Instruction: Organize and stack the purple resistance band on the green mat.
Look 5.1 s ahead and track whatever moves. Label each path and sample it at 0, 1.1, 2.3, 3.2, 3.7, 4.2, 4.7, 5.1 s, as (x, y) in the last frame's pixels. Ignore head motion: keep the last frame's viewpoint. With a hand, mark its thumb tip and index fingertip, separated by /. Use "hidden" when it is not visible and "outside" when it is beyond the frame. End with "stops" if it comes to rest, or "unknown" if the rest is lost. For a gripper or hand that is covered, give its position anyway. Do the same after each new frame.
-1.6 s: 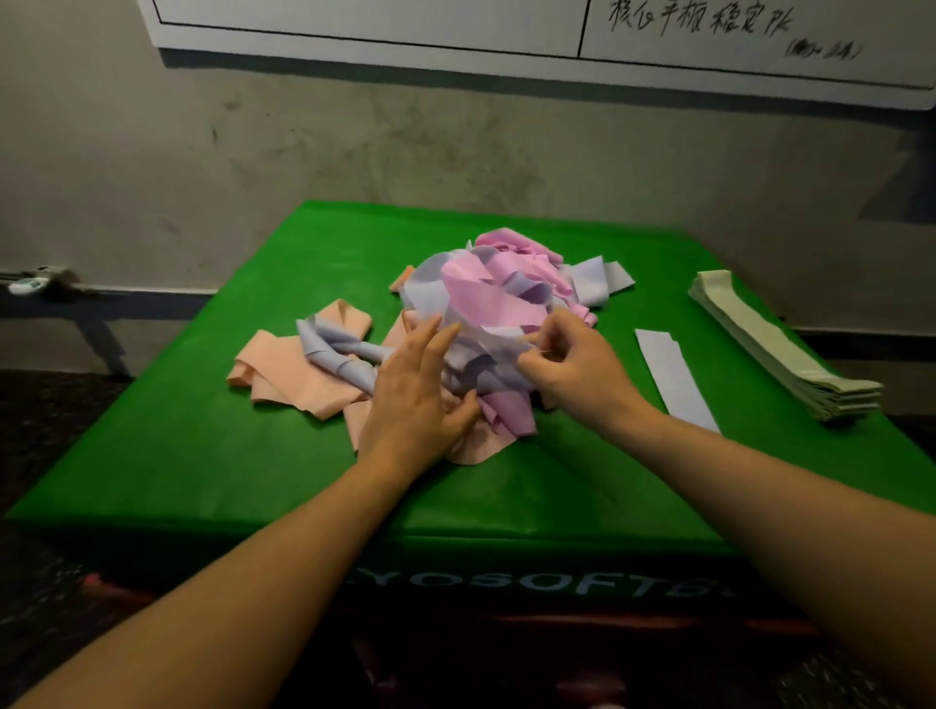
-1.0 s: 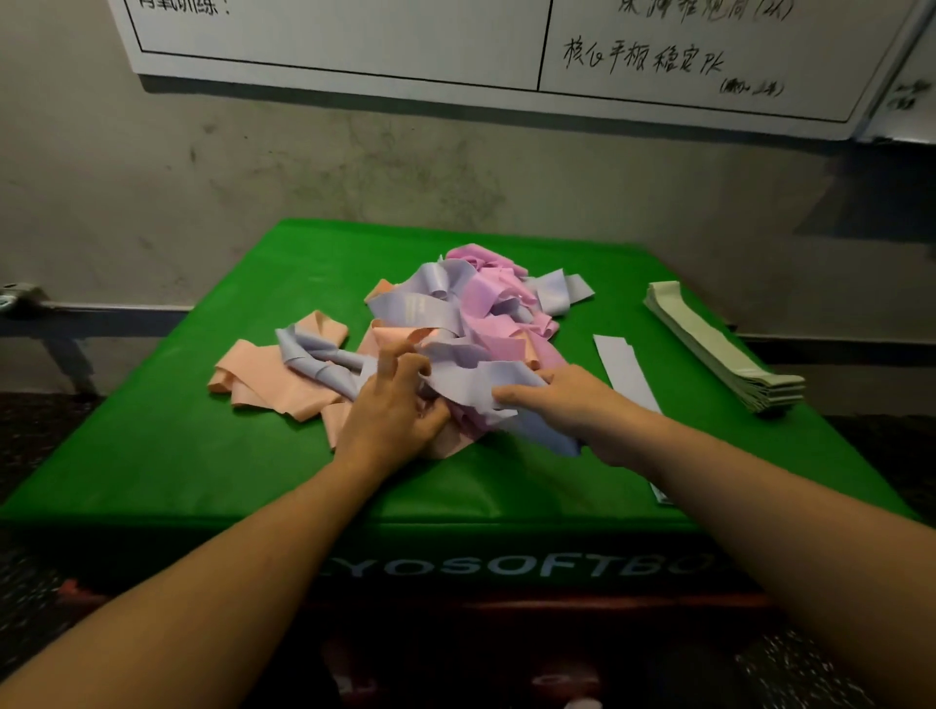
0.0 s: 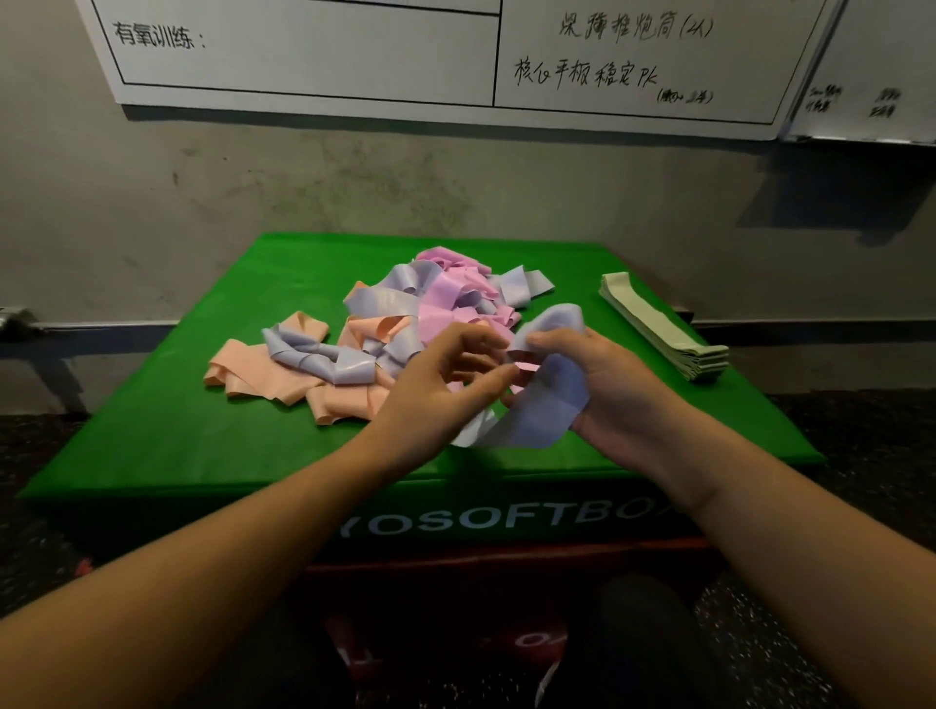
purple resistance band: (541, 392) (553, 633) (547, 519) (526, 542) (537, 538) (537, 547) (507, 522) (528, 478)
left hand: (512, 373)/(507, 350) (511, 420)/(548, 443) (490, 394)/(490, 391) (423, 418)/(433, 402) (434, 426)/(438, 399) (424, 434)/(437, 425) (422, 416)/(439, 396) (457, 356)/(461, 366)
right hand: (525, 346)/(513, 340) (552, 468)/(561, 408) (559, 587)/(569, 529) (642, 561)/(679, 564) (676, 564)/(683, 498) (705, 559)/(660, 505) outside/(574, 604) (612, 604)/(596, 594)

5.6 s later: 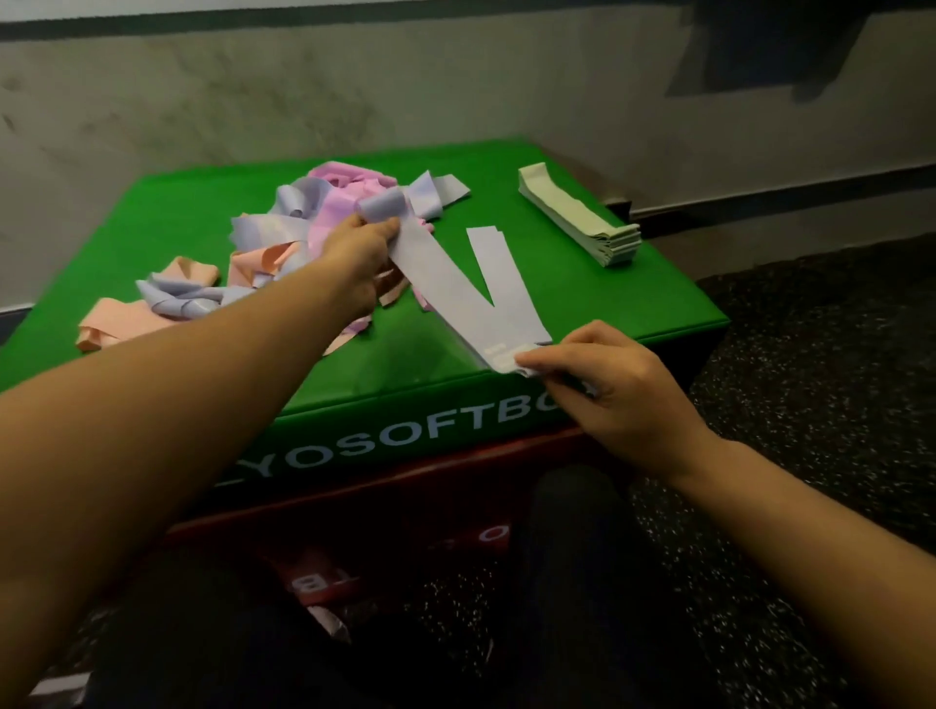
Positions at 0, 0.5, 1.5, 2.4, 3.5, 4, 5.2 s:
purple resistance band: (450, 292) (506, 260) (508, 296) (498, 264) stops
purple resistance band: hidden hidden hidden (315, 281) (346, 270) (364, 317) (429, 290)
left hand: (399, 224)/(395, 224) (472, 213)/(469, 201) (480, 232)/(486, 218) (297, 277)/(300, 267) (315, 318)/(305, 279) (323, 328)/(327, 289) (383, 291)/(371, 271)
right hand: (543, 378)/(525, 348) (565, 323)/(552, 301) (531, 346)/(525, 341) (409, 297)/(395, 286) (368, 234)/(366, 242) (348, 336)/(371, 301) (438, 230)/(423, 229)

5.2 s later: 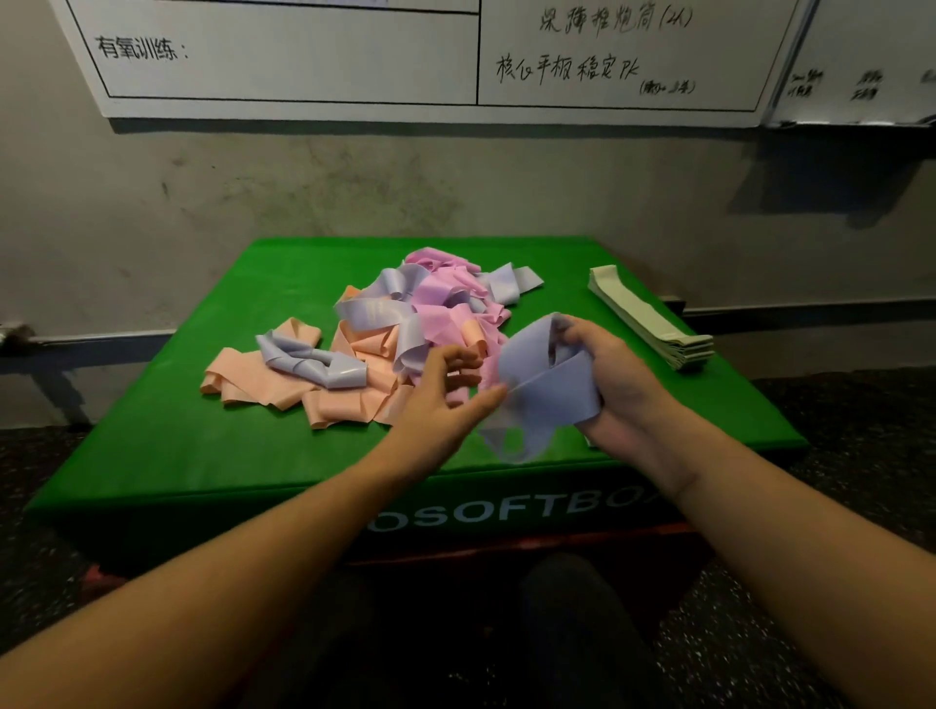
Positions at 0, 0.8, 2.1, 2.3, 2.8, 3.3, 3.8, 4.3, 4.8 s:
purple resistance band: (538, 387) (615, 473) (566, 545) (556, 524) (569, 547) (554, 550) (605, 510) (604, 544) (596, 424)
left hand: (506, 387)/(487, 364) (572, 522)/(587, 455) (540, 407)/(550, 395) (540, 395)/(551, 386) (564, 399)/(577, 408) (557, 392)/(567, 406) (635, 466)/(615, 428) (616, 463)/(624, 421) (564, 341)/(585, 317)
right hand: (553, 337)/(543, 336) (635, 421)/(619, 432) (594, 390)/(607, 394) (592, 421)/(603, 406) (635, 390)/(611, 371) (621, 404)/(612, 405) (632, 363)/(641, 364) (625, 380)/(637, 377) (618, 468)/(610, 464)

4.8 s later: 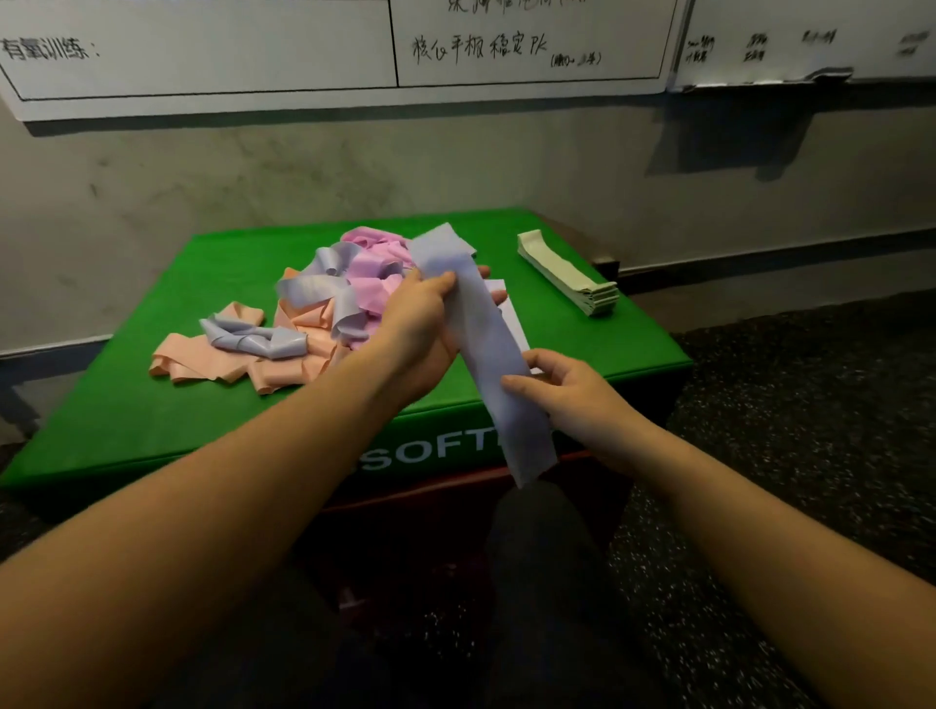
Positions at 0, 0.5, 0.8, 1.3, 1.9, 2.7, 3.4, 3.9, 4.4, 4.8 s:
purple resistance band: (487, 351) (507, 313) (521, 316) (508, 318) (507, 337) (493, 306) stops
purple resistance band: hidden hidden hidden hidden hidden hidden (338, 316) (313, 310) (359, 309) (377, 331)
left hand: (453, 284)/(468, 262) (467, 276)/(464, 245) (483, 268)/(482, 262) (485, 285)/(482, 266) (483, 293)/(489, 273) (401, 312)/(407, 304) (352, 344)/(328, 317) (350, 344)/(326, 308) (354, 348)/(339, 320) (349, 345)/(346, 317)
right hand: (504, 383)/(500, 382) (565, 381)/(554, 370) (563, 379)/(550, 361) (530, 358)/(525, 354) (527, 373)/(524, 373) (466, 338)/(457, 337) (344, 322)/(321, 296) (326, 311)/(315, 305) (371, 298)/(351, 286) (373, 357)/(388, 307)

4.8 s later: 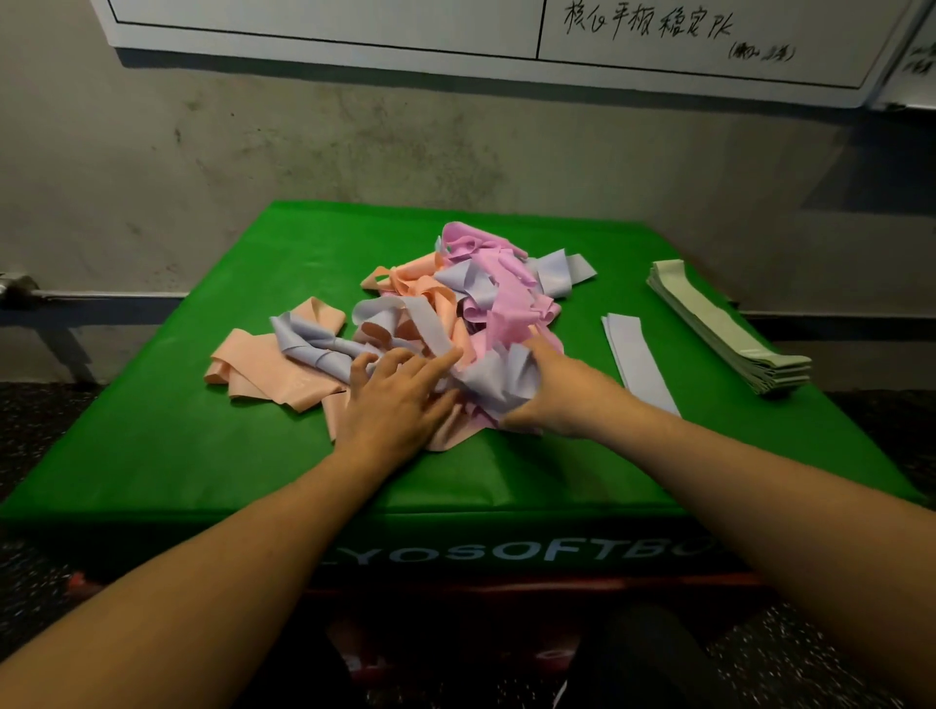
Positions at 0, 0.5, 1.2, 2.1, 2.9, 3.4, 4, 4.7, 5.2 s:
purple resistance band: (497, 380) (573, 361) (600, 441) (692, 625) outside hidden (785, 705) outside (574, 706)
left hand: (454, 388)/(454, 348) (445, 382)/(430, 390) (560, 384)/(568, 374) (714, 472)/(672, 439) outside/(763, 489) (912, 612)/outside (630, 396)/(703, 425) (332, 402)/(341, 380) (323, 412)/(338, 380)
right hand: (491, 419)/(513, 346) (560, 321)/(565, 320) (576, 380)/(560, 380) (665, 504)/(631, 493) unknown

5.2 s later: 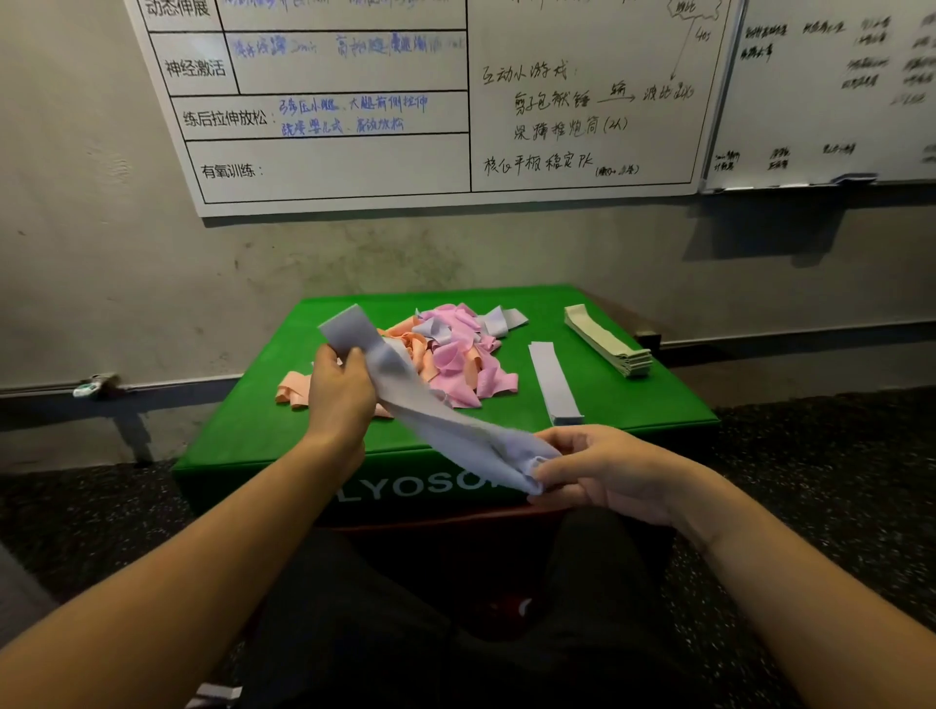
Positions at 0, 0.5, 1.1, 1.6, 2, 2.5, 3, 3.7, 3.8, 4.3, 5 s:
purple resistance band: (436, 412) (467, 387) (481, 395) (533, 372) (558, 362) (555, 388) (548, 382) stops
purple resistance band: (387, 357) (387, 357) (387, 357) (387, 357) (387, 357) (387, 357) (387, 357) (387, 357) (387, 357) (398, 377) (460, 350)
left hand: (356, 348)/(360, 342) (368, 353)/(375, 345) (423, 360)/(421, 351) (496, 339)/(492, 333) (537, 334)/(534, 324) (541, 350)/(533, 337) (522, 331)/(526, 323) (387, 400)/(389, 390) (391, 400)/(393, 392) (411, 406)/(402, 408) (457, 372)/(436, 339)
right hand: (531, 484)/(515, 463) (569, 421)/(577, 400) (547, 464)/(550, 427) (591, 414)/(580, 404) (585, 393)/(581, 392) (569, 420)/(566, 419) (556, 386)/(549, 386) (424, 377)/(421, 369) (407, 379)/(408, 365) (427, 397)/(427, 396) (470, 321)/(466, 317)

